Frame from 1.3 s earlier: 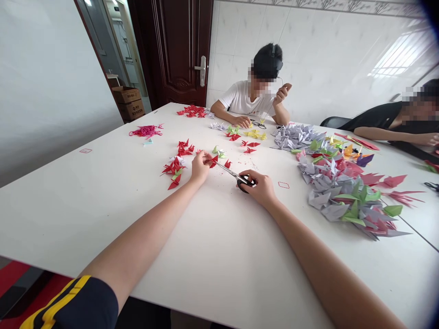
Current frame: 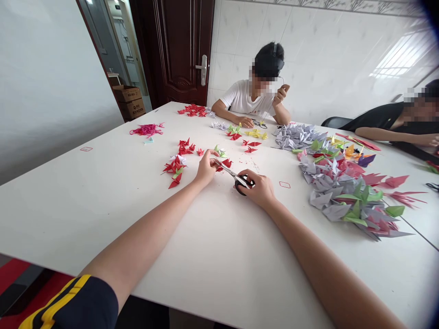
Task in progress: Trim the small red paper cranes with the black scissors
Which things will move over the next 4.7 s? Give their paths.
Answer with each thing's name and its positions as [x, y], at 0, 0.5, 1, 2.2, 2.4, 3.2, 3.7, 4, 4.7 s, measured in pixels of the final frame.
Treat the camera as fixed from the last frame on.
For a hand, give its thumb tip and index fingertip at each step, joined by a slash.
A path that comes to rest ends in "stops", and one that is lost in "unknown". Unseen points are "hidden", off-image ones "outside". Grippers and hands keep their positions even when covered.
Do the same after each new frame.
left hand: [219, 166]/[217, 157] [220, 166]/[217, 157] [223, 168]/[218, 157] [223, 171]/[217, 156] [221, 171]/[216, 157] [219, 172]/[216, 156] [214, 163]/[209, 154] stops

